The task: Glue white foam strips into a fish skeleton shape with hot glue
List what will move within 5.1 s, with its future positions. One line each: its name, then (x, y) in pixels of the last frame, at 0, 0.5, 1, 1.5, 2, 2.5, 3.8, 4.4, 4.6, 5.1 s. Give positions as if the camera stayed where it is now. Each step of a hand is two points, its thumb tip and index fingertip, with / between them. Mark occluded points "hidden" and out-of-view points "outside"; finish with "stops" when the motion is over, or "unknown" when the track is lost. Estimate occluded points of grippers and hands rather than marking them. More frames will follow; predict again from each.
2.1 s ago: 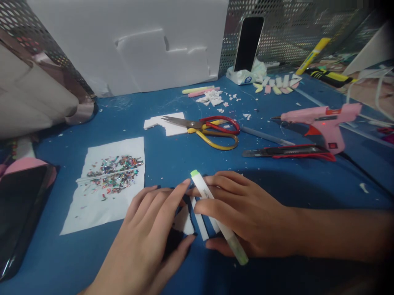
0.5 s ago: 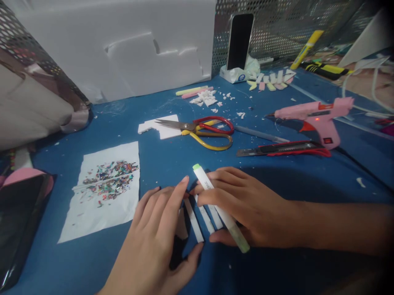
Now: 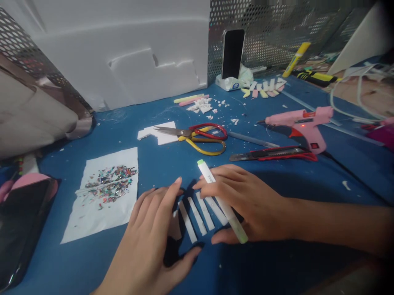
left hand: (188, 233)/(182, 183) (198, 227)/(189, 176) (194, 225)/(190, 179) (193, 227)/(190, 181) (202, 227)/(193, 177) (208, 226)/(197, 176) (187, 226)/(185, 181) (189, 226)/(189, 183) (189, 226)/(188, 184) (187, 223)/(188, 184)
right hand: (214, 242)/(203, 197) (212, 241)/(201, 198) (211, 239)/(202, 198) (213, 238)/(202, 197) (219, 231)/(206, 194) (219, 231)/(207, 194) (222, 229)/(209, 194) (219, 226)/(207, 193) (220, 228)/(207, 195) (213, 232)/(202, 203)

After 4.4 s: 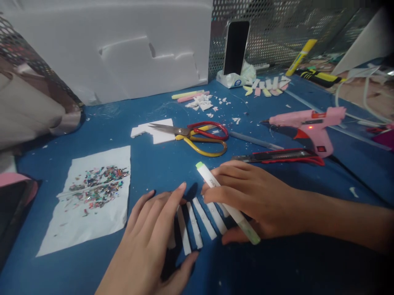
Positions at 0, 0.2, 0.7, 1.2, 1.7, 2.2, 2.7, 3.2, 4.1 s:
white marker with green ends: (228, 203) (227, 206) (221, 213) (221, 211) (220, 213) (212, 215) (211, 215) (212, 217) (220, 210)
right hand: (220, 239)/(207, 201) (220, 242)/(207, 203) (212, 247)/(201, 212) (211, 249)/(201, 209) (211, 252)/(200, 212) (201, 260)/(191, 210) (200, 258)/(190, 211) (201, 254)/(192, 213) (211, 249)/(199, 207)

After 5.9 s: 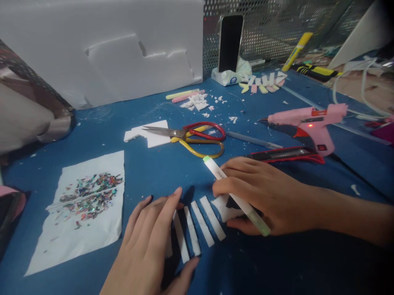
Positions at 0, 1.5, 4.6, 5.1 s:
white marker with green ends: (236, 196) (236, 195) (291, 191) (291, 191)
white foam strip: (181, 238) (182, 237) (182, 220) (182, 220)
right hand: (231, 218)/(218, 197) (230, 228)/(217, 197) (320, 152)/(327, 153) (325, 154)/(334, 149)

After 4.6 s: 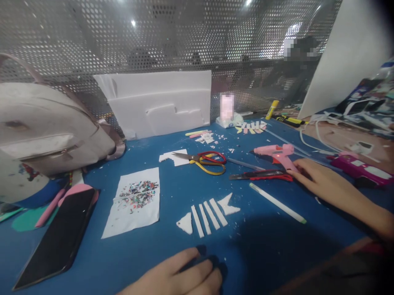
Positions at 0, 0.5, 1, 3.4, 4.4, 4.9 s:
white marker with green ends: (277, 202) (277, 202) (269, 198) (207, 213) (214, 205) (209, 206)
right hand: (287, 172)/(295, 175) (291, 174)/(298, 172) (271, 203)/(280, 198) (195, 211)/(197, 218) stops

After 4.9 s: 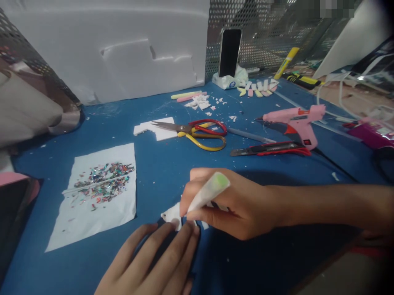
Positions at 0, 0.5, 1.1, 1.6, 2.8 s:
white marker with green ends: (206, 195) (194, 207) (275, 175) (247, 201) (209, 213)
white foam strip: (200, 210) (200, 210) (200, 210) (200, 210) (204, 219)
right hand: (189, 217)/(189, 220) (187, 220)/(189, 222) (230, 177)/(219, 181) (229, 217)/(227, 197) (195, 249)/(191, 208)

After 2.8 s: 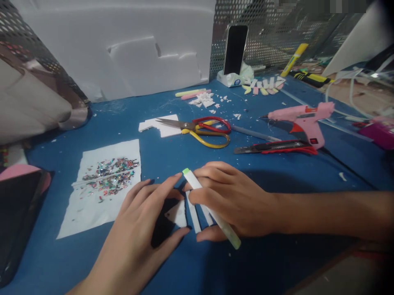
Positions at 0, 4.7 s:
white marker with green ends: (211, 208) (268, 174)
white foam strip: (193, 213) (189, 207)
white foam strip: (206, 214) (200, 203)
left hand: (181, 219)/(179, 179) (189, 240)/(204, 227)
right hand: (198, 242)/(194, 203) (236, 184)/(225, 183)

